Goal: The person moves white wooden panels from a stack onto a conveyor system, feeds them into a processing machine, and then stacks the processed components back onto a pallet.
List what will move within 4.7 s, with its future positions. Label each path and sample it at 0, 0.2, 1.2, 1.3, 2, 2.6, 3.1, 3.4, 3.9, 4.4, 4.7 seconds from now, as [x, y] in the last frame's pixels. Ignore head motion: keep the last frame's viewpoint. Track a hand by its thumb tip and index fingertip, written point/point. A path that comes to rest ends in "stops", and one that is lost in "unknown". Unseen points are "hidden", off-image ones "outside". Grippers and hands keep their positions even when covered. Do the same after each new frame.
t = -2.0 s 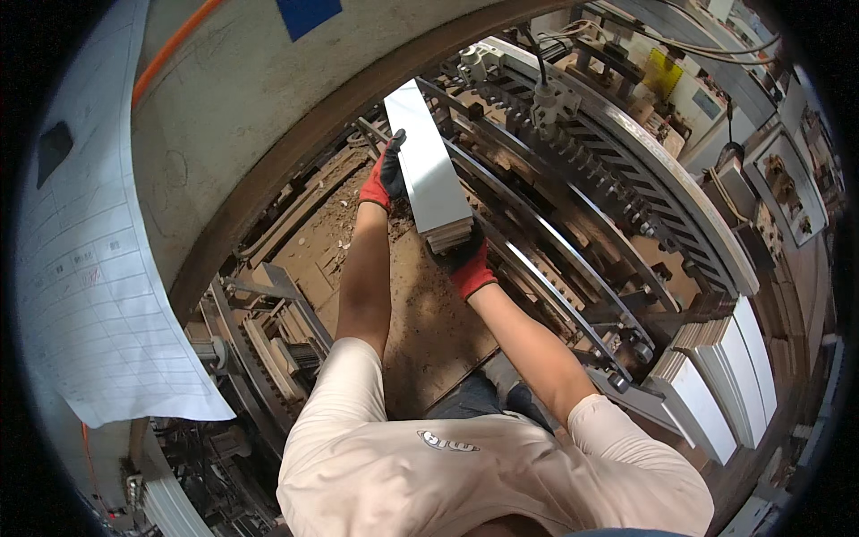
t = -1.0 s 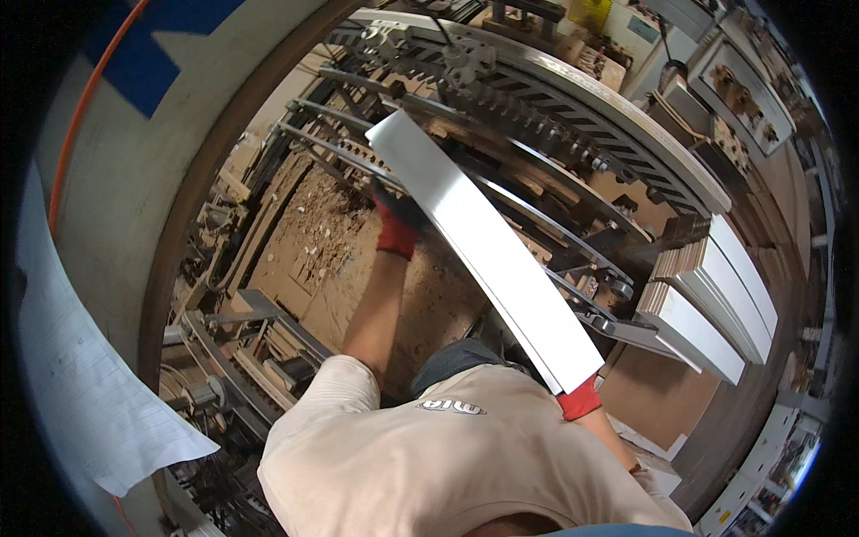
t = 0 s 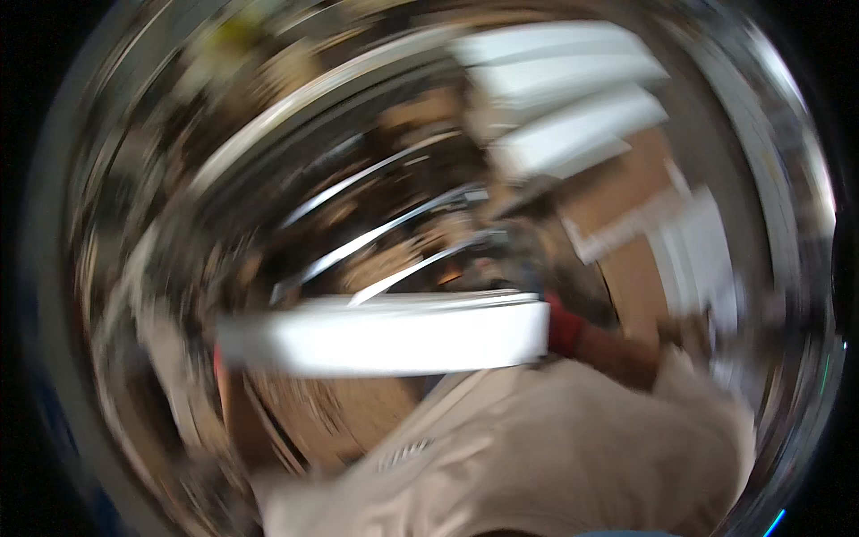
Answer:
bundle of white wooden panels: [392, 336] [395, 343] [597, 312] [623, 306] [688, 250] [677, 244] [673, 250] [663, 253] [667, 262] [676, 256] [683, 254]
left hand: [238, 282]/[230, 264] [248, 259]/[244, 245] [395, 273]/[398, 264] [442, 247]/[443, 241] [659, 164]/[657, 180] [666, 187]/[661, 200] [654, 194]/[649, 205] [654, 194]/[649, 203] [653, 202]/[650, 210] [650, 197]/[643, 201] [657, 219]/[670, 205]
right hand: [511, 285]/[488, 291] [501, 303]/[474, 282] [675, 303]/[673, 285] [698, 307]/[691, 295] [710, 312]/[706, 307] [698, 293]/[693, 288] [697, 299]/[691, 294] [668, 309]/[669, 297] [670, 287]/[670, 277] [687, 280]/[685, 274] [690, 273]/[684, 270]

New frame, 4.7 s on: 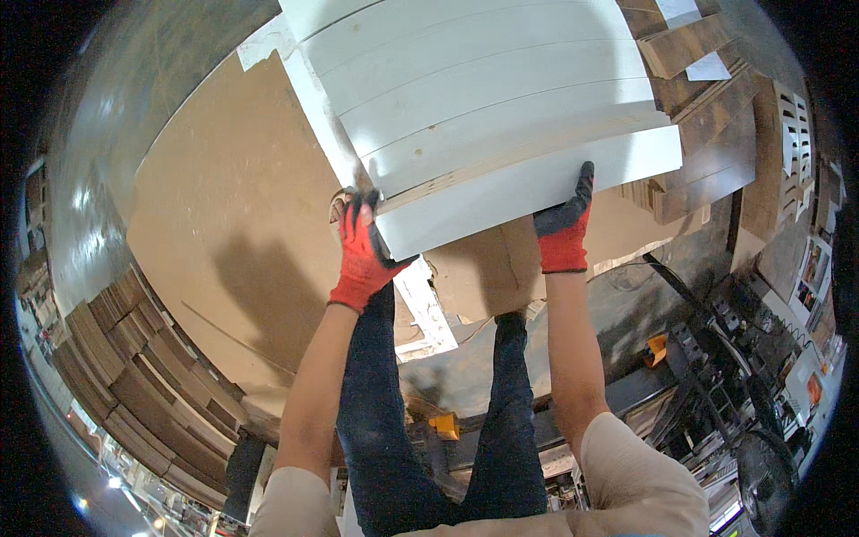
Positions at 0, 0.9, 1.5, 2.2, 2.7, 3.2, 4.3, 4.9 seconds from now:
bundle of white wooden panels: [526, 185] [553, 212] [501, 194] [511, 192] [515, 199] stops
left hand: [408, 251]/[363, 201] [413, 299]/[389, 264] [404, 259]/[379, 225] [411, 230]/[404, 217] [389, 209]/[373, 189] [340, 198]/[365, 189] [472, 377]/[442, 349] [448, 467]/[425, 448]
right hand: [590, 170]/[570, 154] [589, 211]/[576, 194] [522, 193]/[519, 192] [553, 173]/[551, 173] [585, 197]/[562, 187] [547, 188]/[526, 172] [590, 367]/[588, 359] [622, 370]/[623, 359]

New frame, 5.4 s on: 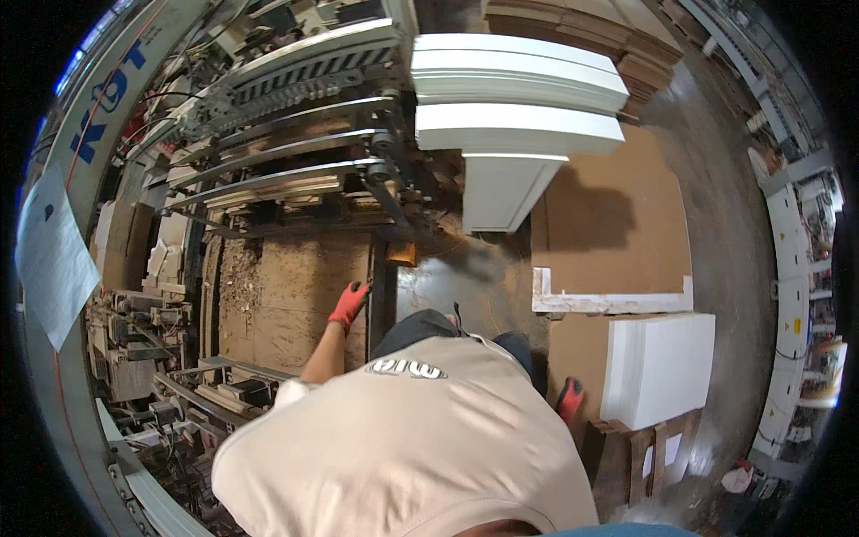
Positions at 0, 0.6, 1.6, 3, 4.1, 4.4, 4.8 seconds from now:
long white wooden panel: [519, 122] [512, 121] [301, 128] [285, 108] [288, 120] stops
left hand: [367, 284]/[363, 282] [360, 263]/[352, 256] [290, 139]/[278, 151] [306, 121]/[274, 121] [296, 126]/[279, 132] [296, 132]/[267, 134] [296, 127]/[267, 129]
right hand: [571, 379]/[572, 378] [542, 144]/[538, 113] [380, 135]/[387, 107] [342, 111]/[348, 99] [347, 171]/[347, 152] stops

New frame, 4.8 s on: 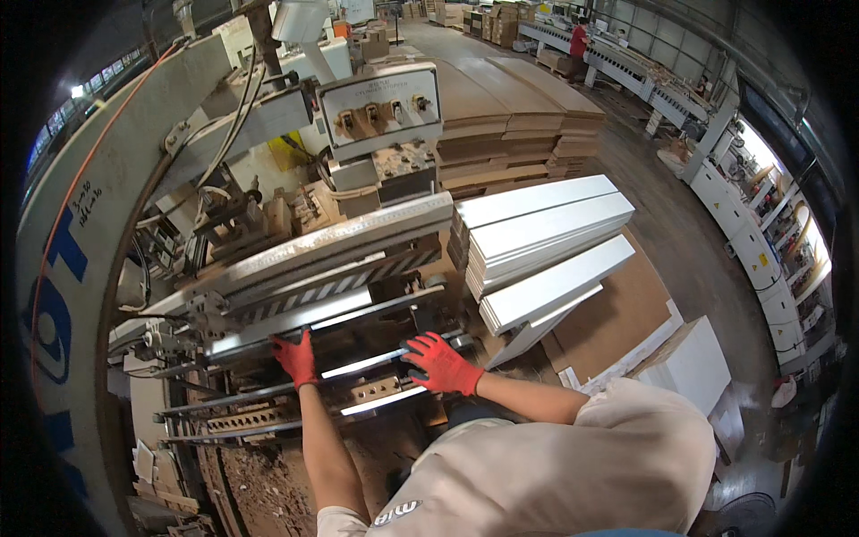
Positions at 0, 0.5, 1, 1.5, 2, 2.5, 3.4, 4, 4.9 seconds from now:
long white wooden panel: [293, 320] [290, 322] [303, 317] [293, 313] [297, 318] [288, 322] [288, 403] [223, 432] [239, 433]
long white wooden panel: [562, 282] [562, 282] [562, 282] [562, 282] [562, 282] [562, 282] [564, 275] [561, 279] [314, 325]
left hand: [305, 329]/[266, 335] [304, 329]/[264, 335] [325, 324]/[295, 332] [315, 323]/[274, 333] [312, 326]/[272, 335] [301, 330]/[262, 340] [294, 425]/[283, 422] [225, 438]/[217, 450] [266, 345]/[255, 349]
right hand: [415, 378]/[407, 355] [411, 377]/[404, 356] [424, 374]/[417, 352] [422, 366]/[411, 345] [382, 329]/[384, 307] [347, 322]/[361, 299] [517, 325]/[506, 302] [570, 293]/[548, 261] [418, 305]/[414, 291]

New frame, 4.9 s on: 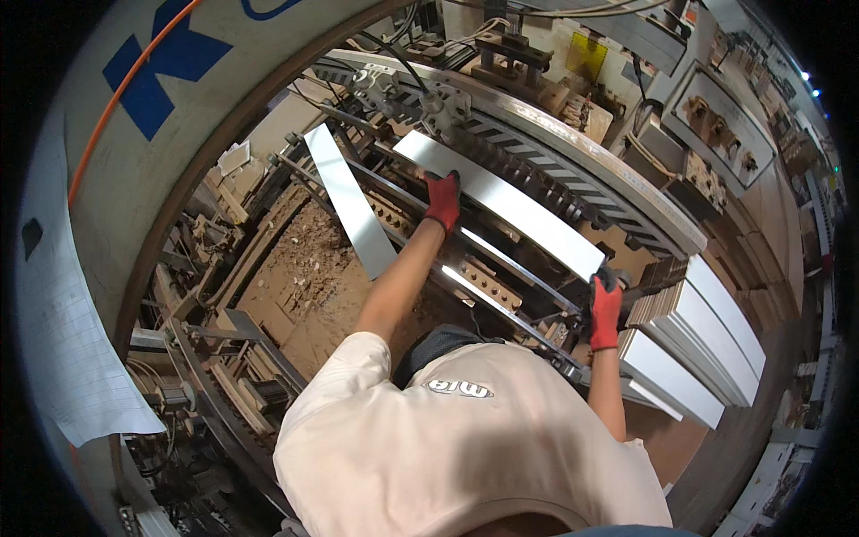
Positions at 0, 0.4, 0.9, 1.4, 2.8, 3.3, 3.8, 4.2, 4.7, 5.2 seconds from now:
long white wooden panel: [503, 199] [500, 174] [493, 173] [491, 175] [487, 173] [493, 171] [493, 172] [487, 165] [488, 176] [491, 177]
left hand: [454, 172]/[440, 165] [468, 156]/[427, 152] [493, 193]/[454, 167] [496, 202]/[458, 170] [492, 185]/[450, 158] [497, 185]/[453, 155] [497, 185]/[453, 157] [493, 182]/[453, 155] [496, 195]/[454, 166] [502, 196]/[457, 166]
right hand: [594, 276]/[601, 264] [586, 236]/[587, 231] [573, 234]/[575, 228] [535, 291]/[543, 272] [511, 296]/[522, 280] [519, 304]/[533, 288] [521, 304]/[532, 290] [519, 303]/[530, 287] [542, 282]/[553, 272] [552, 236]/[566, 230]

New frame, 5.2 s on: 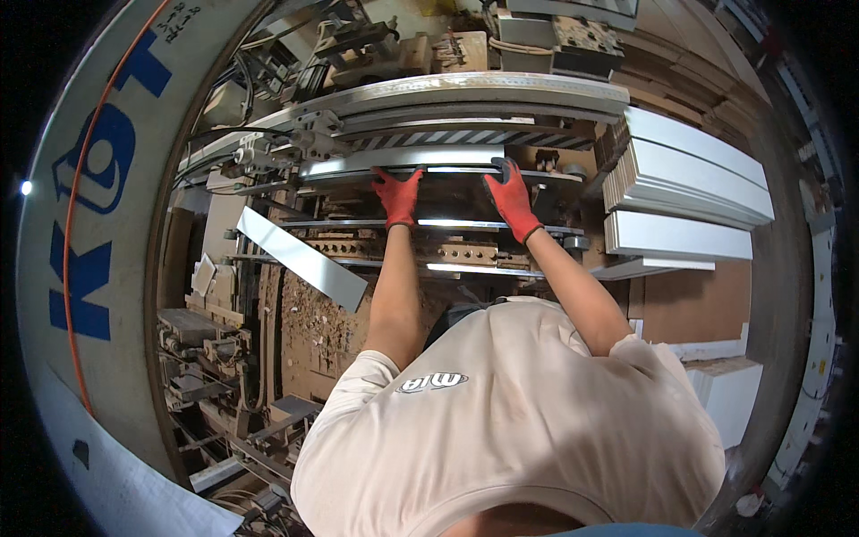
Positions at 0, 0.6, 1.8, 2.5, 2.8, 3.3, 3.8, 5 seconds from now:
long white wooden panel: [403, 158] [396, 177] [284, 243] [294, 260] stops
long white wooden panel: [685, 236] [685, 236] [680, 241] [540, 220] [460, 198] [415, 149] [405, 150] [401, 157]
left hand: [422, 169]/[369, 168] [422, 181]/[406, 186] [332, 250]/[300, 256] [567, 261]/[556, 237] [420, 198]/[397, 198] [381, 158]/[345, 169] [379, 158]/[346, 172] [422, 172]/[368, 172]
right hand: [485, 176]/[496, 160] [500, 219]/[495, 208] [686, 270]/[692, 234] [595, 272]/[590, 224] [561, 219]/[573, 192] [522, 155]/[524, 148] [506, 158]/[506, 157] [493, 240]/[487, 225]

